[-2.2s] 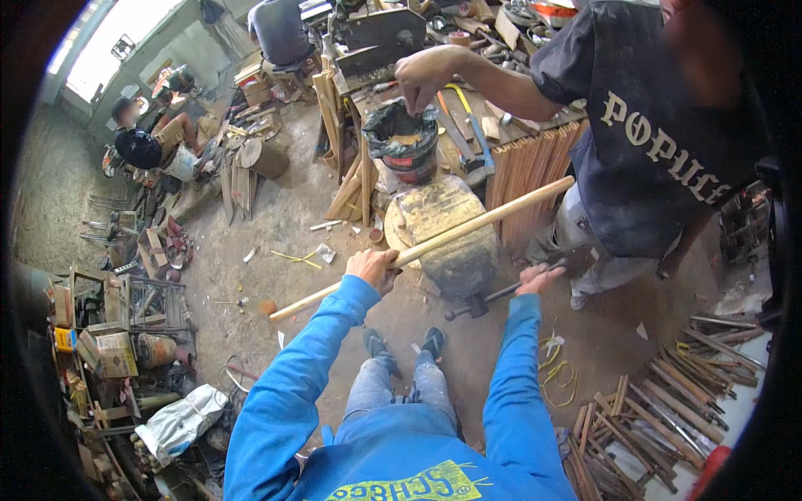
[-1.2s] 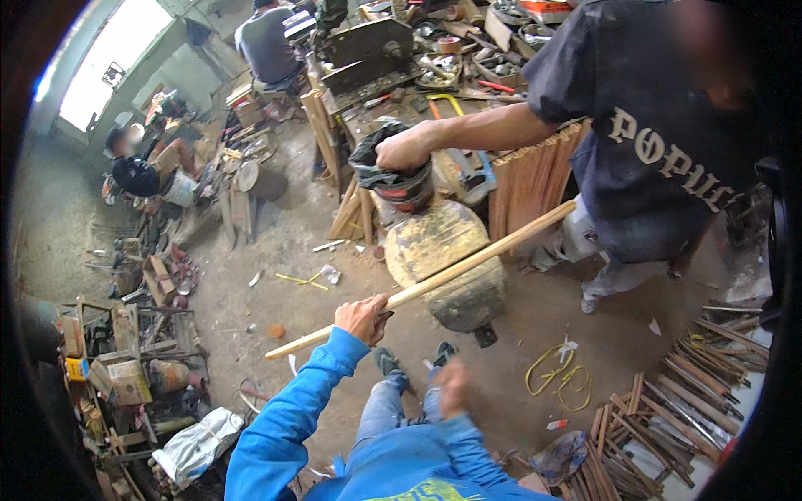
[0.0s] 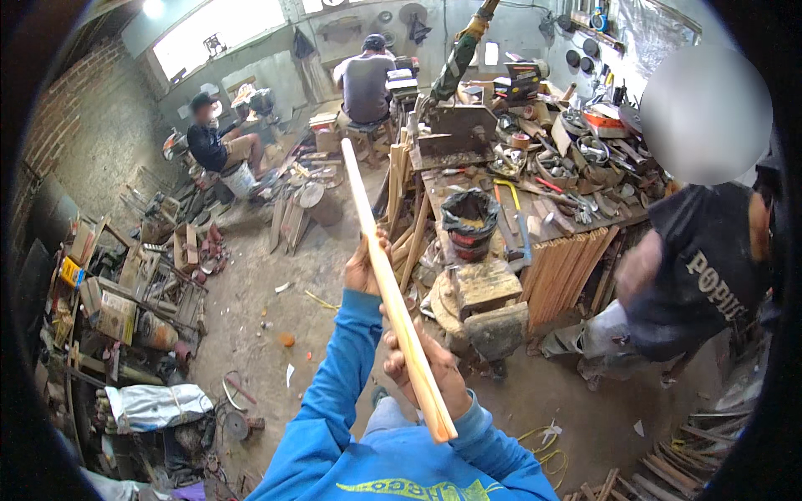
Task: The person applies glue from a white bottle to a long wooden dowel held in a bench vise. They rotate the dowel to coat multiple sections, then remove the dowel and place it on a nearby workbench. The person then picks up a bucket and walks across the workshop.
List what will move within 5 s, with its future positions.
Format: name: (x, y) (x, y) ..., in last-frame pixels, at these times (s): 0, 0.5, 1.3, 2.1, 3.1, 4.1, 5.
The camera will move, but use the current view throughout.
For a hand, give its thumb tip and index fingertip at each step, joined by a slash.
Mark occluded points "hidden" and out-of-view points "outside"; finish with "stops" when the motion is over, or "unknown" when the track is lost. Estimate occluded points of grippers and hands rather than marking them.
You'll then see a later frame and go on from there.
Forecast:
long wooden dowel: (386, 282) (379, 287) (412, 280) (412, 278) (480, 398) (634, 412) (623, 269)
left hand: (356, 235)/(375, 226) (358, 262)/(375, 258) (371, 243)/(392, 217) (371, 257)/(378, 258) (473, 406)/(493, 382) (646, 376)/(653, 364) (499, 399)/(490, 394)
right hand: (423, 329)/(388, 322) (421, 300)/(386, 284) (457, 295)/(427, 269) (435, 305)/(475, 269) (478, 403)/(513, 398) (681, 437)/(678, 431) (635, 259)/(640, 256)

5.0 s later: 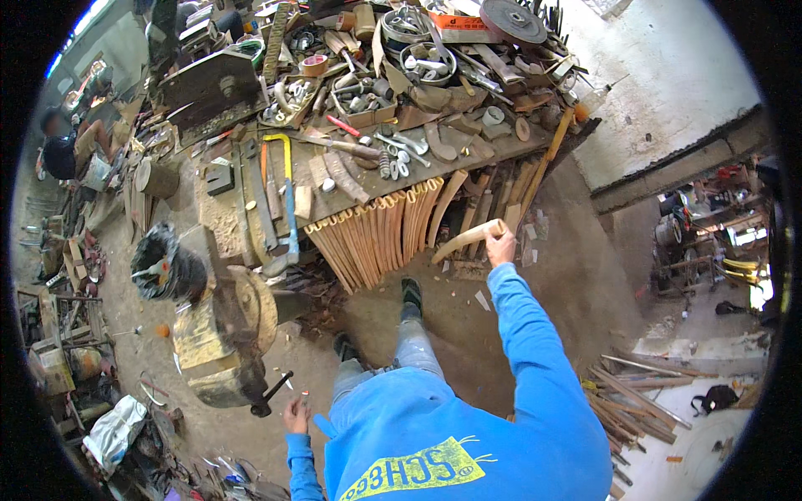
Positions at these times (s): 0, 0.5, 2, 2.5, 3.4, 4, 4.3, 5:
long wooden dowel: (466, 239) (450, 201) hidden hidden hidden hidden hidden hidden
long wooden dowel: hidden hidden outside (227, 447) (229, 363) (228, 359) (212, 367) (212, 346)
black metal vise handle: (273, 391) (273, 391) (273, 391) (273, 391) (273, 391) (273, 391) (300, 394) (229, 423)
left hand: (303, 405)/(296, 396) (372, 447)/(366, 444) (340, 457)/(345, 448) (182, 477)/(178, 470) (147, 391)/(152, 384) (188, 371)/(186, 371) (187, 376)/(184, 374) (176, 379)/(181, 371)
right hand: (486, 226)/(497, 219) (449, 212)/(454, 205) outside (406, 308)/(354, 323) (354, 331)/(342, 313) (295, 350)/(297, 333) (298, 390)/(309, 376) (333, 389)/(332, 381)

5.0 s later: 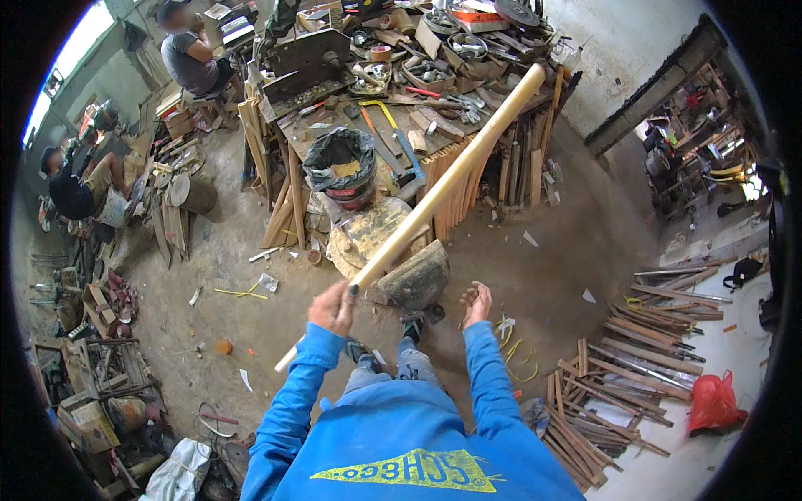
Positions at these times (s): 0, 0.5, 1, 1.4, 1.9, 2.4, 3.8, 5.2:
long wooden dowel: (414, 223) (389, 267) (380, 277) (379, 277) (379, 276) (358, 290) stops
white glue bottle: hidden hidden hidden hidden hidden hidden (321, 204) (321, 394)
black metal vise handle: (430, 316) (422, 318) (470, 288) (386, 354) (471, 286) (471, 297) (453, 290) (453, 290)
left hand: (353, 294)/(353, 287) (337, 308)/(334, 298) (337, 304)/(336, 299) (335, 307)/(333, 299) (341, 303)/(339, 293) (237, 385)/(234, 374) (340, 208)/(315, 192) (330, 382)/(328, 385)
right hand: (480, 286)/(474, 283) (407, 325)/(409, 319) (513, 300)/(492, 285) (390, 345)/(379, 357) (477, 263)/(483, 248) (487, 267)/(485, 259) (324, 177)/(319, 178) (337, 160)/(339, 157)

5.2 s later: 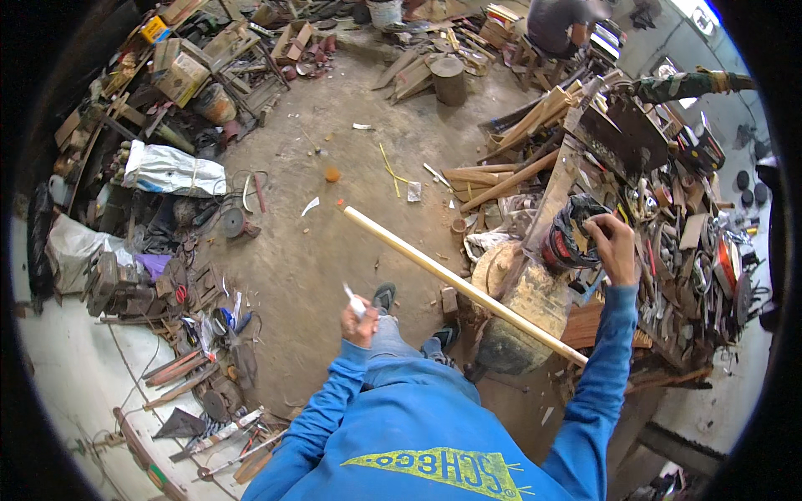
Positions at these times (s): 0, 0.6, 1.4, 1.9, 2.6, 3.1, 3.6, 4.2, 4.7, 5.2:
white glue bottle: (356, 303) (311, 260) (295, 248) (295, 250) (296, 248) (298, 234) (291, 238) (279, 243) (279, 234) (286, 232)
left hand: (373, 308)/(367, 306) (324, 260)/(325, 262) (308, 244)/(310, 248) (308, 246)/(310, 250) (311, 247)/(311, 245) (312, 233)/(311, 233) (305, 235)/(304, 237) (291, 238)/(291, 241) (290, 230)/(289, 229) (298, 226)/(299, 230)
right hand: (588, 227)/(589, 226) (420, 265)/(421, 257) (358, 224)/(361, 218) (368, 232)/(369, 222) (380, 246)/(383, 241) (522, 340)/(527, 334) (499, 320)/(501, 315) (466, 315)/(511, 305) (306, 231)/(316, 196) (567, 375)/(588, 379)

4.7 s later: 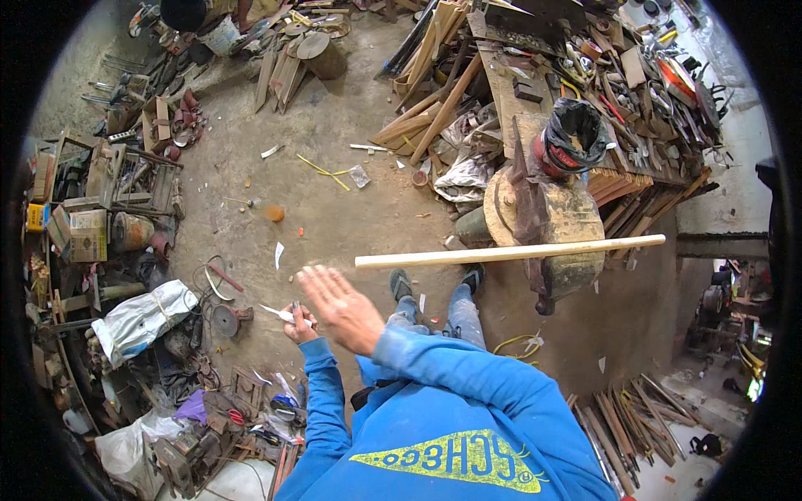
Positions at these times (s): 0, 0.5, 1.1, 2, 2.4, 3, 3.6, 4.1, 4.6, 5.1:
white glue bottle: (287, 317) (289, 308) (281, 363) (335, 321) (342, 348) (360, 366) (342, 371) (321, 363) (271, 312) (395, 321)
left hand: (294, 306)/(291, 304) (296, 295)/(298, 296) (284, 339)/(285, 341) (337, 304)/(342, 307) (342, 332)/(345, 333) (360, 351)/(361, 351) (342, 352)/(344, 355) (319, 349)/(325, 352) (263, 306)/(266, 299) (387, 318)/(407, 309)
right hand: (325, 309)/(309, 270) (622, 261)/(638, 253) (545, 136)/(545, 133) (619, 249)/(620, 247) (660, 241)/(660, 236) (603, 259)/(612, 229) (597, 267)/(614, 243) (574, 277)/(590, 245) (318, 332)/(306, 306) (387, 339)/(396, 325)

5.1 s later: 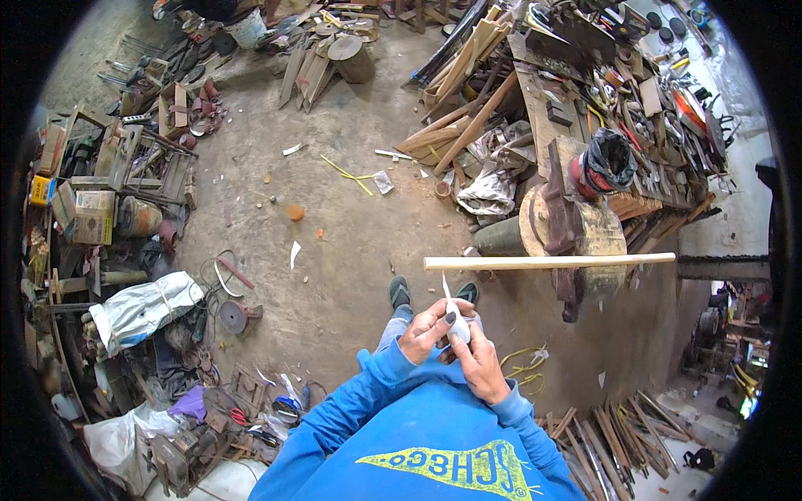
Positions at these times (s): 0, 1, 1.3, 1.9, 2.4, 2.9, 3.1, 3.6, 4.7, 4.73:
white glue bottle: (456, 321) (459, 309) (454, 311) (451, 309) (466, 308) (501, 309) (516, 308) (545, 306) (587, 302) (589, 302)
left hand: (451, 316)/(465, 309) (448, 312)/(459, 297) (369, 319)/(369, 307) (357, 327)/(356, 325) (354, 324)/(355, 326) (363, 326)/(364, 329) (367, 325)/(367, 328) (376, 328)/(377, 329) (401, 324)/(399, 328) (401, 324)/(400, 328)
right hand: (449, 338)/(453, 324) (456, 321)/(474, 310) (451, 319)/(467, 309) (446, 319)/(461, 306) (461, 318)/(477, 307) (498, 318)/(512, 308) (512, 317)/(525, 308) (542, 314)/(553, 307) (585, 306)/(592, 304) (587, 306)/(593, 303)

